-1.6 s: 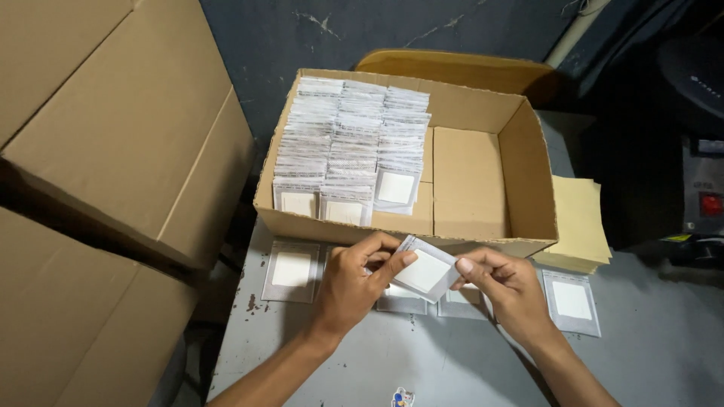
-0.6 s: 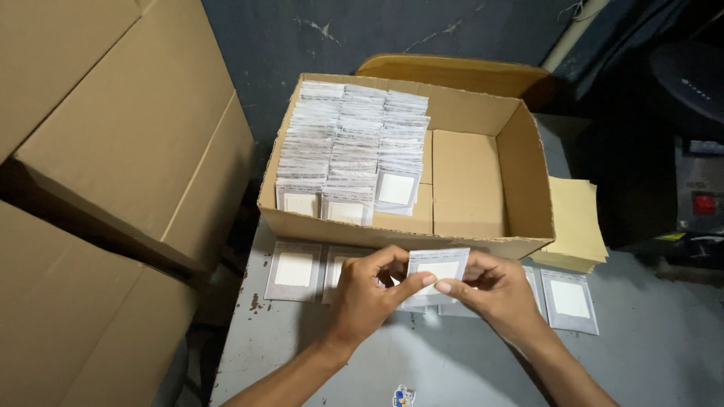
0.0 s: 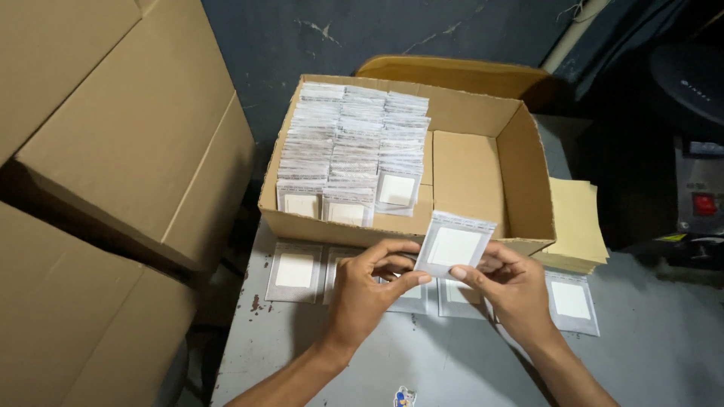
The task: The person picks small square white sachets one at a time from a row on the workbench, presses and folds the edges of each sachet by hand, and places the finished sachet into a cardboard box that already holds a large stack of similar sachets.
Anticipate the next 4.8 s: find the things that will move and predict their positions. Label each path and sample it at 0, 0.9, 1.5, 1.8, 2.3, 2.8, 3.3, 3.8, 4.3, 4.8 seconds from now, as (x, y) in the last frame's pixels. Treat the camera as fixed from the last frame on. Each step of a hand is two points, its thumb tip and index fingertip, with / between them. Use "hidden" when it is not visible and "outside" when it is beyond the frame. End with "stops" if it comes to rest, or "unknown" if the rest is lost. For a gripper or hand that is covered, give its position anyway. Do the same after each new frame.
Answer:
white square sachet: (454, 248) (445, 261) (439, 275) (434, 265) (435, 274) (441, 272) (447, 271) (450, 255) (476, 244) (493, 241)
left hand: (431, 278)/(419, 251) (431, 276)/(417, 244) (423, 266)/(414, 248) (415, 257)/(404, 244) (418, 261)/(402, 247) (422, 265)/(405, 250) (432, 274)/(410, 265) (432, 275)/(407, 271) (426, 274)/(408, 270) (414, 278)/(418, 273)
right hand: (456, 272)/(459, 251) (448, 276)/(443, 253) (446, 284)/(447, 276) (445, 282)/(444, 280) (439, 284)/(432, 282) (441, 282)/(446, 286) (447, 274)/(454, 280) (457, 266)/(458, 269) (491, 251)/(491, 251) (504, 245)/(506, 243)

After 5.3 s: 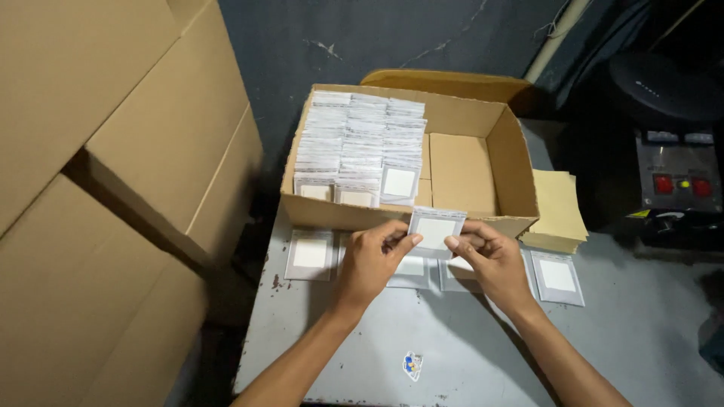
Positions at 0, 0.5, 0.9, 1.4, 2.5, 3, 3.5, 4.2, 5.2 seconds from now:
white square sachet: (434, 233) (414, 236) (338, 244) (312, 251) stops
left hand: (416, 239)/(412, 239) (380, 246)/(383, 240) (304, 259)/(303, 250) (272, 261)/(277, 252) (279, 266)/(275, 252) (280, 263)/(278, 250) (285, 266)/(277, 249) (285, 259)/(269, 227) (365, 157)/(363, 131)
right hand: (446, 241)/(445, 225) (422, 250)/(425, 239) (344, 258)/(352, 234) (324, 264)/(323, 255) (311, 291)/(314, 260) (310, 288)/(314, 259) (362, 280)/(351, 258) (366, 241)/(367, 235) (411, 185)/(418, 161)

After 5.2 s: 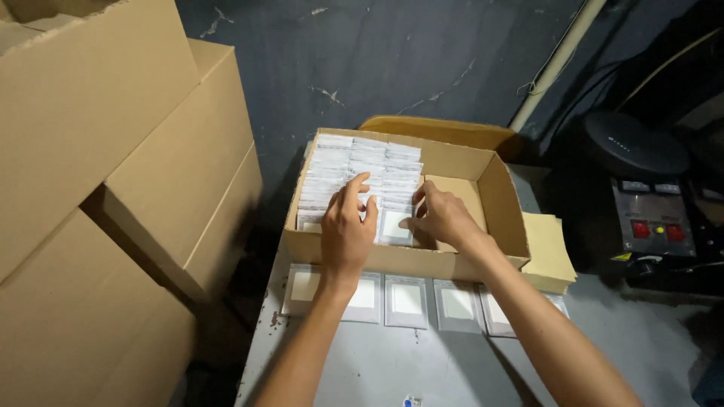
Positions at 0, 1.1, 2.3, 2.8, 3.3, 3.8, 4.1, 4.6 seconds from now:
white square sachet: (395, 225) (433, 206) (441, 298) (443, 300) (442, 297) (443, 282) (451, 274) (435, 268)
left hand: (369, 201)/(368, 177) (411, 216)/(395, 195) (437, 303)/(422, 298) (439, 304)/(416, 308) (445, 302)/(424, 308) (437, 284)/(406, 302) (443, 290)/(436, 302) (424, 266)/(415, 278)
right hand: (410, 227)/(416, 205) (456, 198)/(462, 183) (439, 287)/(436, 285) (447, 285)/(440, 279) (450, 282)/(447, 283) (448, 284)/(451, 286) (457, 281)/(457, 272) (441, 292)/(433, 273)

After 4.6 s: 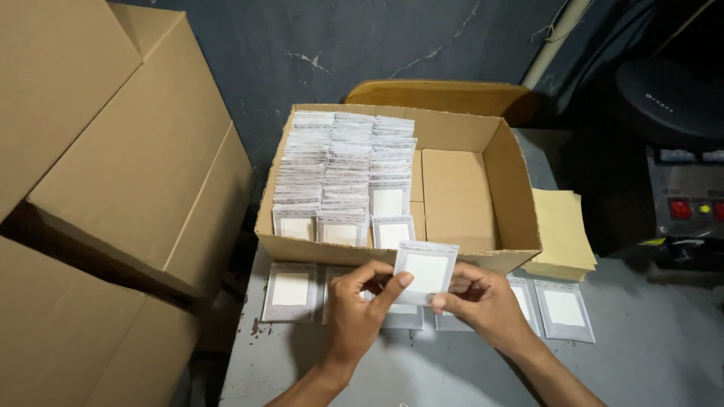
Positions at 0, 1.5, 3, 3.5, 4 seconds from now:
white square sachet: (424, 274) (432, 273) (435, 312) (433, 307) (428, 310)
left hand: (408, 276)/(399, 288) (421, 288)/(411, 292) (420, 291)/(421, 280) (426, 294)/(420, 265) (417, 285)/(414, 269)
right hand: (431, 300)/(424, 276) (448, 279)/(449, 268) (444, 291)/(441, 290) (447, 283)/(448, 264) (433, 291)/(438, 271)

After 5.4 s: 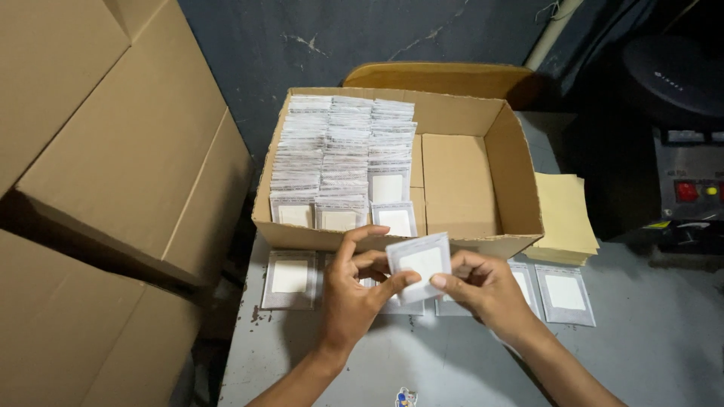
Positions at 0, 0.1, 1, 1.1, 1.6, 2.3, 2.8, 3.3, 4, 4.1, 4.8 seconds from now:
white square sachet: (421, 267) (430, 257) (430, 261) (429, 257) (429, 252) (420, 263) (393, 285) (292, 280) (277, 287) stops
left hand: (417, 275)/(388, 232) (411, 268)/(386, 234) (413, 279)/(397, 245) (409, 274)/(394, 244) (408, 278)/(393, 246) (392, 282)/(384, 259) (358, 313)/(346, 286) (253, 307)/(243, 284) (231, 303)/(231, 291) (231, 300)/(230, 291) (238, 299)/(242, 287)
right hand: (434, 278)/(442, 289) (442, 270)/(445, 284) (432, 276)/(423, 252) (426, 286)/(422, 244) (429, 281)/(433, 257) (418, 299)/(422, 263) (409, 289)/(406, 299) (298, 299)/(317, 285) (307, 297)/(300, 289) (307, 300)/(299, 293) (309, 310)/(300, 303)

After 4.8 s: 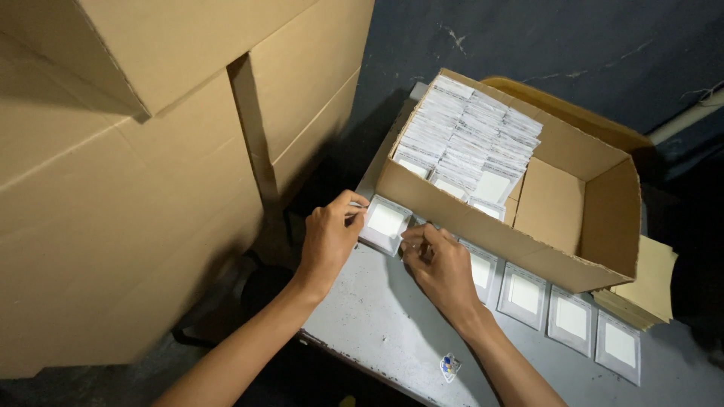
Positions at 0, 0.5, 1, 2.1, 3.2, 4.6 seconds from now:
white square sachet: (486, 210) (486, 210) (486, 210) (487, 207) (531, 251) (545, 269)
left hand: (361, 215)/(367, 207) (361, 214)/(366, 207) (420, 192)/(428, 187) (490, 186)/(498, 176) (541, 230)/(523, 234) (546, 272)/(533, 265)
right hand: (409, 251)/(405, 242) (411, 248)/(407, 240) (513, 204)/(503, 194) (513, 224)/(501, 199) (531, 252)/(539, 239) (549, 260)/(553, 263)

